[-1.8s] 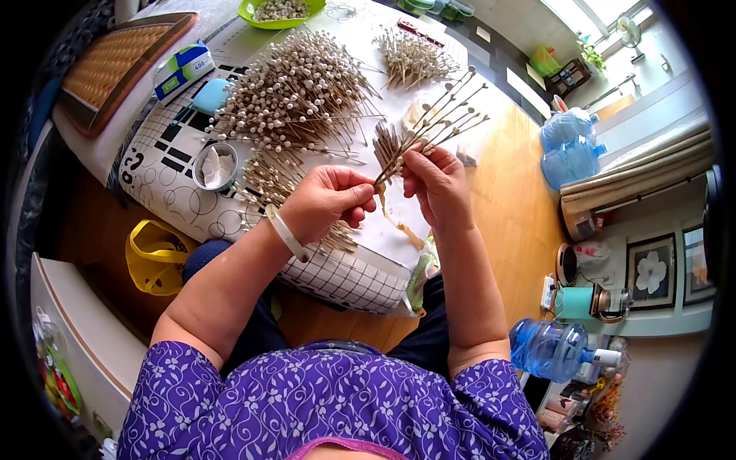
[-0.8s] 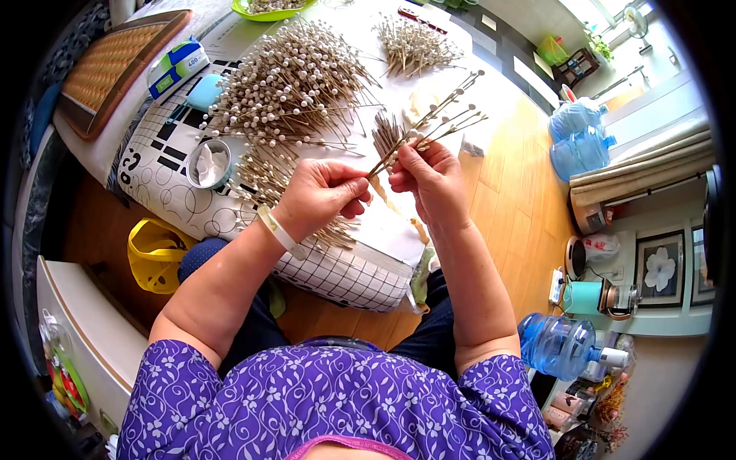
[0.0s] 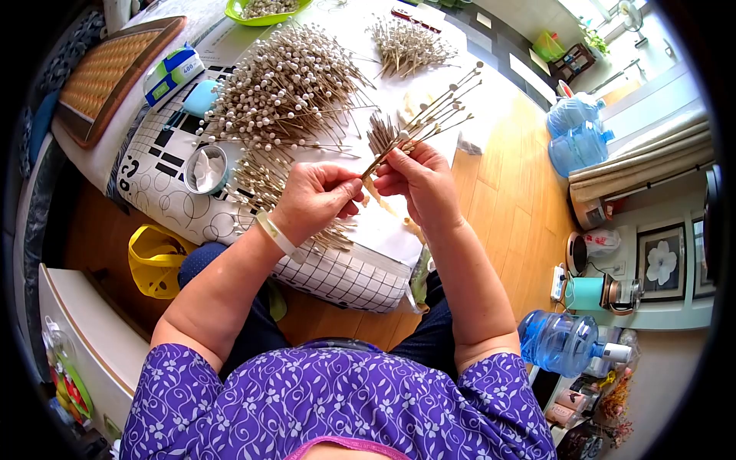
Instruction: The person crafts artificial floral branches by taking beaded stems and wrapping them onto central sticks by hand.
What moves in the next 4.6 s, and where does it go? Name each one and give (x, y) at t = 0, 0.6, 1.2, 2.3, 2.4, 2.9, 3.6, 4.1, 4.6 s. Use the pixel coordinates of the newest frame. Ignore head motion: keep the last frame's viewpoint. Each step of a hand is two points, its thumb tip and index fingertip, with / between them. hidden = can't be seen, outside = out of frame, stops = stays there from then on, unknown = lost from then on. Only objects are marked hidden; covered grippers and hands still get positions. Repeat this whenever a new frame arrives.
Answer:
beaded floral branch: (420, 123) (421, 123) (422, 116) (425, 119) (425, 119) (434, 127) (422, 130) (419, 126) (423, 124)
left hand: (360, 182)/(364, 184) (357, 183)/(361, 185) (361, 180)/(365, 184) (363, 182)/(366, 183) (362, 182)/(365, 184) (364, 188)/(366, 182) (350, 174)/(353, 172) (350, 169)/(349, 170) (358, 178)/(359, 175)
right hand: (397, 147)/(391, 155) (397, 146)/(392, 154) (399, 145)/(394, 149) (403, 143)/(398, 147) (403, 145)/(397, 149) (393, 151)/(389, 151) (365, 178)/(360, 164) (366, 169)/(361, 171) (373, 168)/(369, 172)

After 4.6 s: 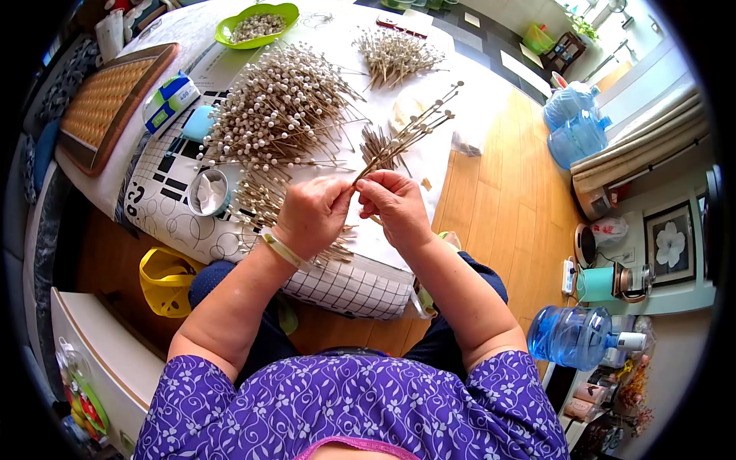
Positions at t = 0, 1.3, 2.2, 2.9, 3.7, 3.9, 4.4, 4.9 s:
beaded floral branch: (407, 133) (400, 131) (392, 125) (399, 133) (388, 130) (386, 125) (385, 122) (375, 121)
tan floral tape strip: (376, 219) (397, 231) hidden (389, 225) (401, 231) hidden hidden hidden
left hand: (349, 191)/(350, 188) (354, 198)/(359, 207) (359, 197)/(363, 203) (358, 199)/(362, 207) (360, 202)/(364, 210) (361, 202)/(364, 209) (356, 196)/(357, 201) (363, 203)/(365, 205)
right hand: (363, 180)/(360, 184) (368, 192)/(365, 194) (363, 187)/(364, 193) (365, 192)/(365, 193) (369, 194)/(368, 196) (363, 192)/(364, 195) stops

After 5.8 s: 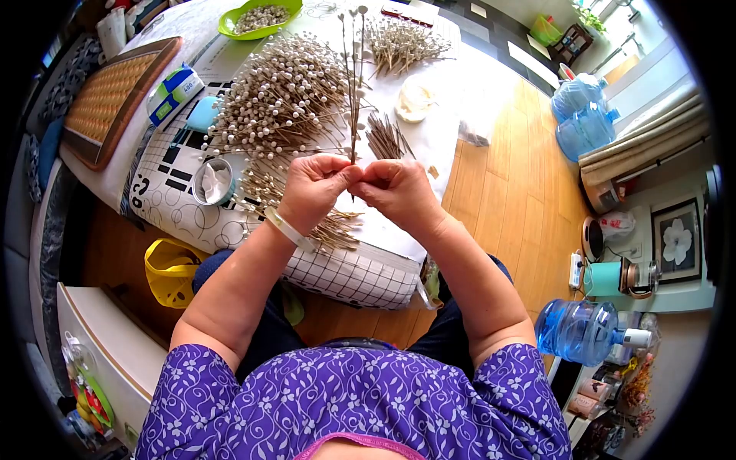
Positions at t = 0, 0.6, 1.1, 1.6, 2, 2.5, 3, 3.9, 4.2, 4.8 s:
beaded floral branch: (354, 94) (353, 107) (358, 101) (355, 105) (360, 113) (360, 110) (346, 109) (366, 116) (369, 107) (358, 110)
left hand: (358, 172)/(360, 170) (362, 175)/(359, 175) (363, 178)/(367, 178) (361, 172)/(365, 171) (360, 175)/(356, 174) (359, 175)/(359, 175) (353, 175)/(355, 177) (372, 197)/(367, 197) (373, 190)/(375, 191) (371, 184)/(374, 186)
right hand: (356, 186)/(362, 187) (358, 192)/(362, 192) (357, 188)/(362, 187) (357, 187)/(360, 189) (357, 189)/(363, 193) (354, 190)/(360, 194) (430, 223)/(432, 224) (366, 211)/(369, 217) (368, 204)/(371, 207) (368, 205)/(369, 206)

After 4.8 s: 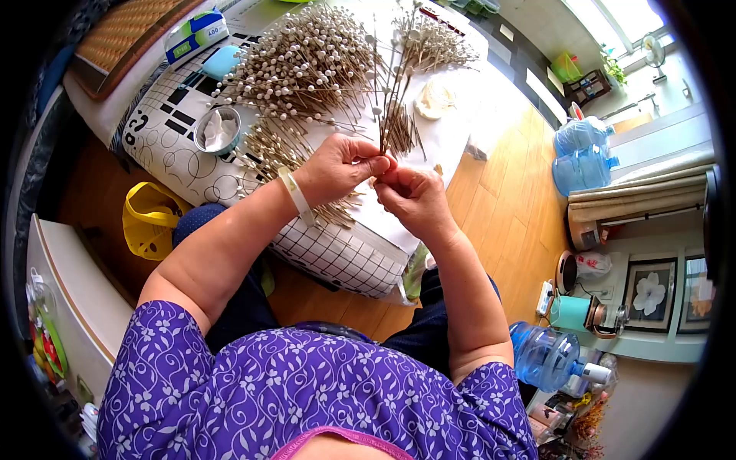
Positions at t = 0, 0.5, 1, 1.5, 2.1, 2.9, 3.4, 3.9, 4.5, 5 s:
beaded floral branch: (392, 90) (399, 87) (407, 86) (401, 94) (418, 106) (412, 110) (387, 95) (371, 88) (342, 81) (342, 84)
tan floral tape strip: hidden hidden hidden hidden hidden hidden (419, 203) (460, 176) hidden hidden
left hand: (389, 164)/(390, 167) (390, 168)/(381, 170) (389, 166)/(387, 164) (387, 169)/(386, 169) (380, 169)/(381, 166) (395, 177)/(394, 181) (382, 165)/(381, 173) (378, 149)/(379, 158) (367, 128)/(369, 139) (366, 125)/(368, 135)
right hand: (379, 185)/(379, 186) (378, 187)/(375, 189) (375, 180)/(375, 177) (378, 180)/(379, 180) (382, 179)/(383, 182) (399, 154)/(395, 157) (406, 150)/(403, 154) (463, 108)/(469, 111) (444, 139)/(443, 128) (394, 180)/(390, 169)

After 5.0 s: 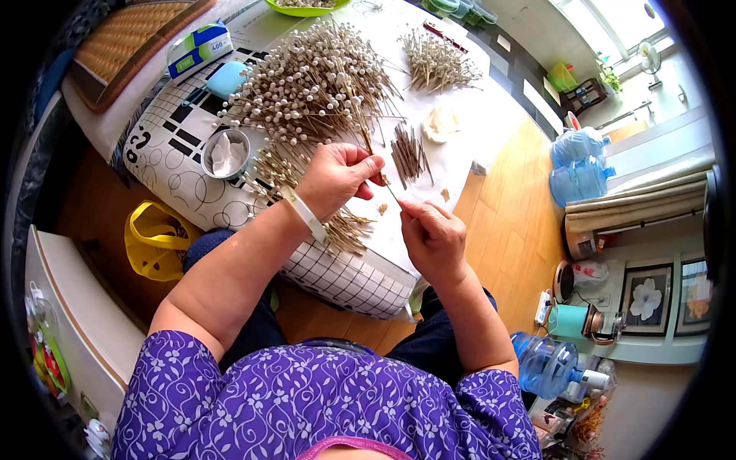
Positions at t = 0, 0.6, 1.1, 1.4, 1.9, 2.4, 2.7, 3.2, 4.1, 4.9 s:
beaded floral branch: (359, 115) (359, 114) (359, 110) (358, 113) (376, 113) (374, 117) (402, 118) (440, 126) (446, 132) (426, 92)
thin applicator stick: (393, 194) (399, 192) (399, 187) (396, 193) (490, 136) hidden hidden hidden hidden hidden
left hand: (383, 159)/(384, 168) (384, 160)/(383, 169) (384, 161)/(383, 171) (385, 160)/(385, 172) (391, 169)/(387, 178) (392, 173)/(384, 182) (398, 199)/(391, 203) (404, 200)/(405, 207) (406, 200)/(404, 211) (413, 217)/(410, 223)
right hand: (410, 215)/(407, 205) (415, 215)/(409, 204) (413, 211)/(409, 202) (410, 214)/(407, 204) (491, 151)/(489, 150) (476, 117)/(474, 124) (420, 167)/(418, 167) (409, 174)/(402, 187) (418, 181)/(406, 191) (418, 140)/(406, 150)

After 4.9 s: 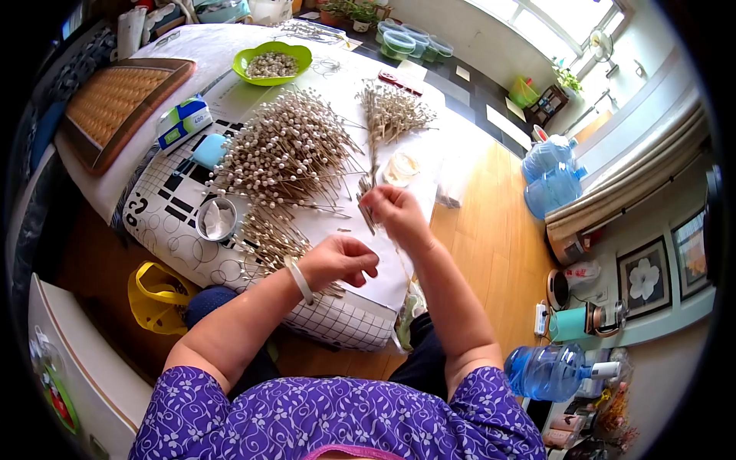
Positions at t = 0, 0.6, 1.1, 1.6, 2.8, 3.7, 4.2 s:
long beaded stem: hidden hidden hidden (363, 245) (309, 239) (355, 224) (361, 202)
short beaded stem: hidden hidden hidden hidden hidden (355, 240) (354, 216)
left hand: (375, 256)/(375, 263) (376, 294)/(377, 290) (371, 307)/(369, 307) (369, 370)/(367, 365) (367, 360)/(362, 354) (349, 283)/(340, 289) (358, 240)/(363, 244)
right hand: (372, 192)/(363, 201) (363, 194)/(361, 196) (337, 175)/(342, 176) (372, 263)/(386, 271) (328, 261)/(336, 259) (368, 250)/(370, 253) (359, 256)/(364, 255)

